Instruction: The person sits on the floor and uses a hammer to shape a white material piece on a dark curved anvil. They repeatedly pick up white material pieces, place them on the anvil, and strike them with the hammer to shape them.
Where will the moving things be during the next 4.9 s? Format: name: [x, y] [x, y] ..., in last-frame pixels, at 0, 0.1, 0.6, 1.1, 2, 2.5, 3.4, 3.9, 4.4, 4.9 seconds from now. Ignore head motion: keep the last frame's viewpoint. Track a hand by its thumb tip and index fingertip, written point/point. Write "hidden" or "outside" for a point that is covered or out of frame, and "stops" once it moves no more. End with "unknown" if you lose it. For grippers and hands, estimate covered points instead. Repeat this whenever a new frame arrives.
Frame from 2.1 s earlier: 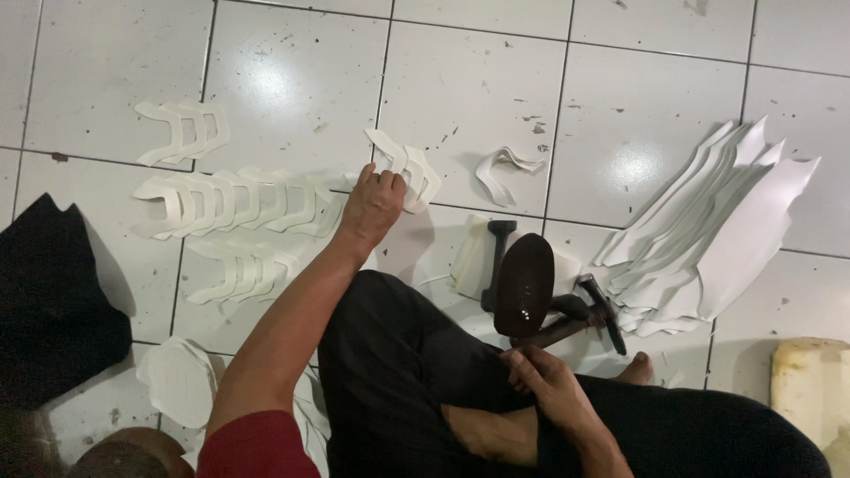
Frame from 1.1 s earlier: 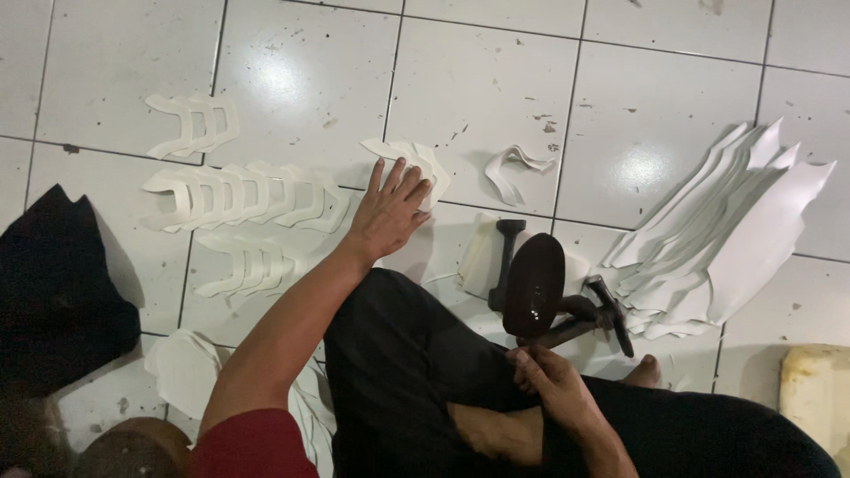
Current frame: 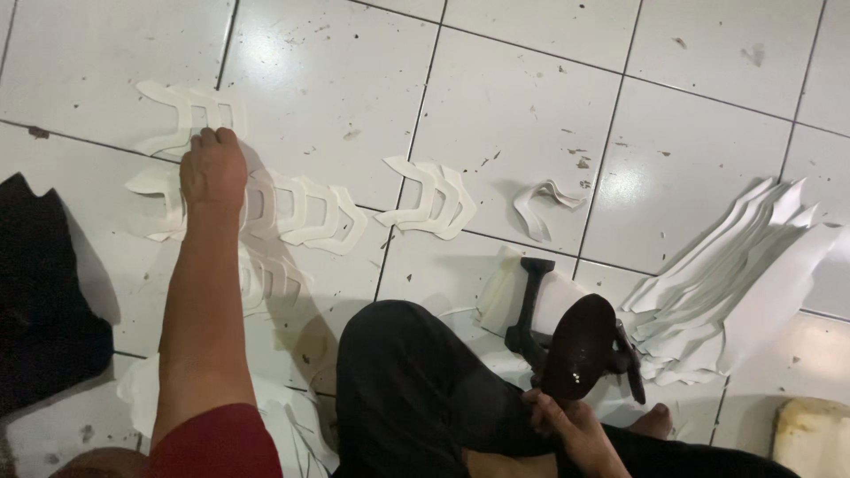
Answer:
white V-shaped strip: [238, 119] [237, 119] [289, 118] [413, 180] [419, 182] [423, 184] [416, 182] [425, 191] [431, 189] [422, 185]
white V-shaped strip: [212, 116] [212, 115] [266, 115] [394, 171] [399, 171] [400, 172] [406, 175] [402, 180] [415, 184] [398, 180]
left hand: [223, 161]/[220, 141] [221, 157]/[218, 141] [284, 140]/[277, 146] [375, 203]/[385, 207] [389, 208]/[395, 213] [406, 205]/[401, 207] [396, 201]/[389, 197] [388, 199]/[388, 192] [390, 201]/[397, 199] [388, 197]/[386, 198]

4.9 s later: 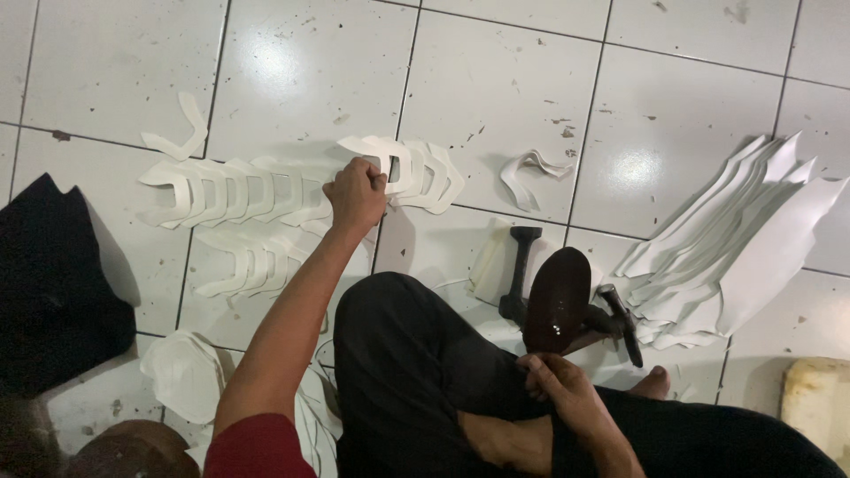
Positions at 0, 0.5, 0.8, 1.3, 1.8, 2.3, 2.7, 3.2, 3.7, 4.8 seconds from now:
left hand: [378, 178]/[377, 178] [364, 173]/[375, 165] [375, 186]/[390, 169] [399, 189]/[394, 161] [463, 289]/[441, 292] [493, 379]/[472, 361] [516, 388]/[503, 385] [531, 391]/[508, 386] [526, 393]/[506, 389] [536, 411]/[528, 390]
right hand: [535, 359]/[518, 366] [533, 358]/[518, 364] [535, 359]/[519, 363] [532, 362]/[519, 370] [531, 370]/[529, 382] [532, 401]/[532, 406] outside/[600, 418] outside outside [680, 327]/[685, 312]

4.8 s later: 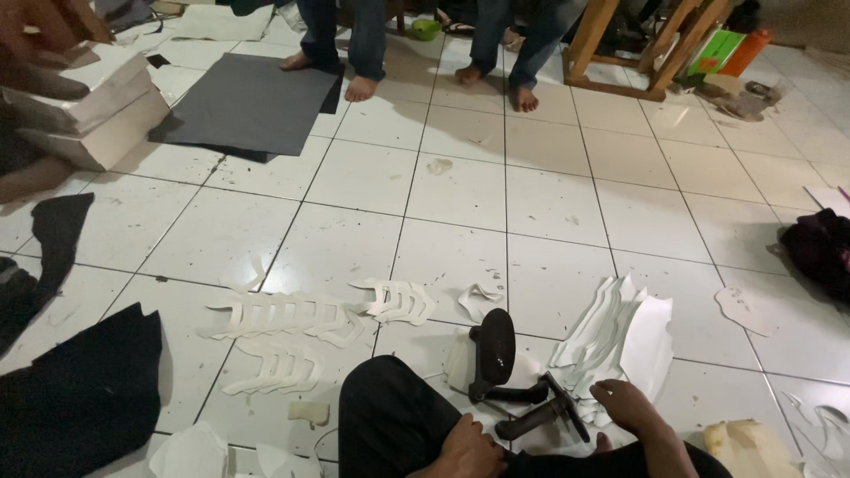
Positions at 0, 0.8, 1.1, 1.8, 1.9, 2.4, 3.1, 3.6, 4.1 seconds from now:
left hand: [505, 465]/[498, 458] [468, 370]/[463, 376] [374, 311]/[376, 301] [356, 303]/[362, 298] [357, 298]/[361, 291] [350, 313]/[358, 309] [356, 299]/[360, 297] [372, 312]/[375, 314] [369, 314]/[376, 316]
right hand: [593, 389]/[597, 386] [586, 391]/[591, 391] [581, 383]/[586, 385] [573, 367]/[578, 371] [574, 369]/[578, 372] [576, 373]/[579, 375] [572, 367]/[577, 370] [576, 372]/[579, 373] [571, 365]/[576, 367]

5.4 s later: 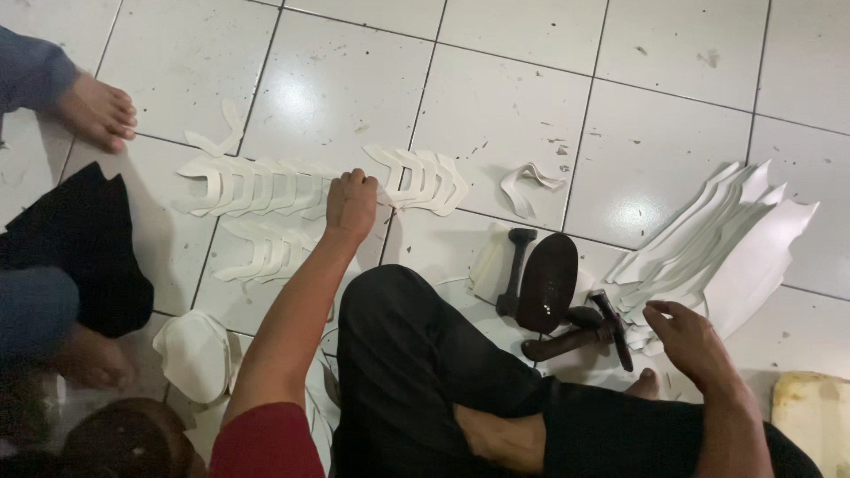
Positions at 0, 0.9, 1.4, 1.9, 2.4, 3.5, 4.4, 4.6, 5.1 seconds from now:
white V-shaped strip: [396, 173] [395, 172] [383, 166] [371, 138] [395, 182] [400, 176] stops
left hand: [357, 200]/[368, 195] [378, 190]/[373, 189] [359, 164]/[359, 162] [355, 139]/[357, 135] [382, 192]/[387, 189] [379, 190]/[394, 183] [371, 179]/[369, 171] [291, 154]/[285, 144] [240, 146]/[233, 138]
right hand: [645, 310]/[649, 307] [410, 225]/[411, 196] stops

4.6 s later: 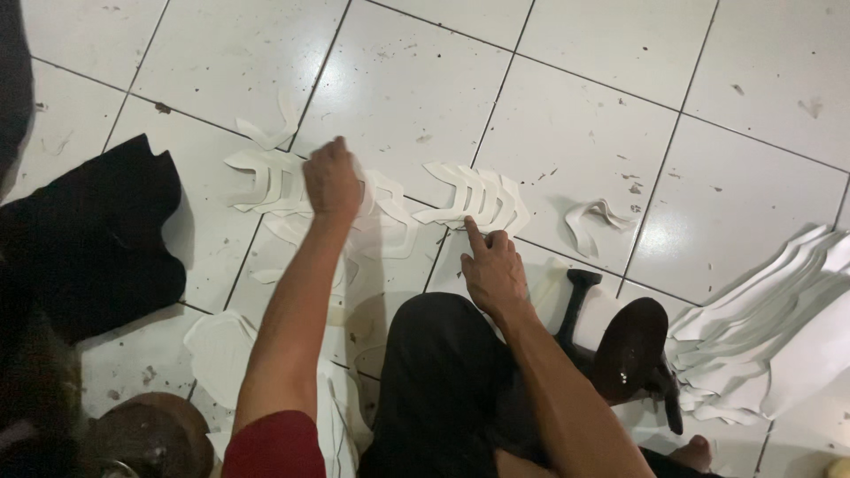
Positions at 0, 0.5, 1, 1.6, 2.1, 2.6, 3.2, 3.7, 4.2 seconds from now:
white V-shaped strip: [283, 134] [286, 122] [271, 114] [410, 134] [451, 176] [456, 179] [447, 182] stops
left hand: [347, 155]/[340, 143] [290, 136]/[284, 127] [284, 128]/[277, 120] [407, 137]/[409, 127] [446, 188]/[446, 180] [445, 199]/[455, 186] [456, 244]/[454, 227] [452, 233]/[454, 223] [487, 261]/[506, 239]
right hand: [466, 257]/[469, 222] [464, 252]/[469, 220] [462, 250]/[471, 218] [464, 253]/[470, 221] [461, 252]/[471, 217] [463, 252]/[472, 217] [462, 250]/[473, 214] [474, 259]/[496, 220] [511, 431]/[501, 395]

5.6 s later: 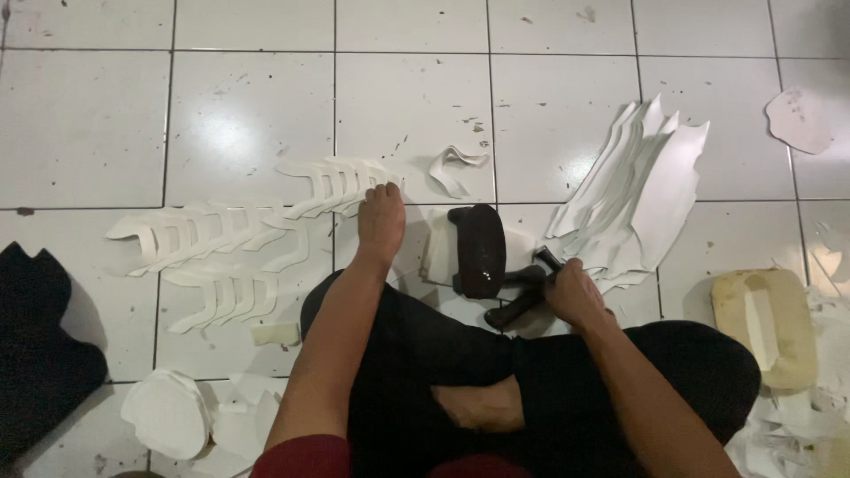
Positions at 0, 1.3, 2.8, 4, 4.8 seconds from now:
dark cobbler's hammer: [538, 292] [586, 271] [547, 306] [555, 289] [539, 292]
white V-shaped strip: [394, 182] [371, 188] [484, 260] stops
left hand: [393, 205]/[390, 194] [367, 206]/[368, 191] [478, 271]/[482, 257] [488, 270]/[485, 266] [483, 271]/[489, 261]
right hand: [547, 282]/[565, 278] [572, 262]/[587, 258] [533, 310]/[541, 270] [543, 292]/[543, 246] [533, 293]/[526, 251]

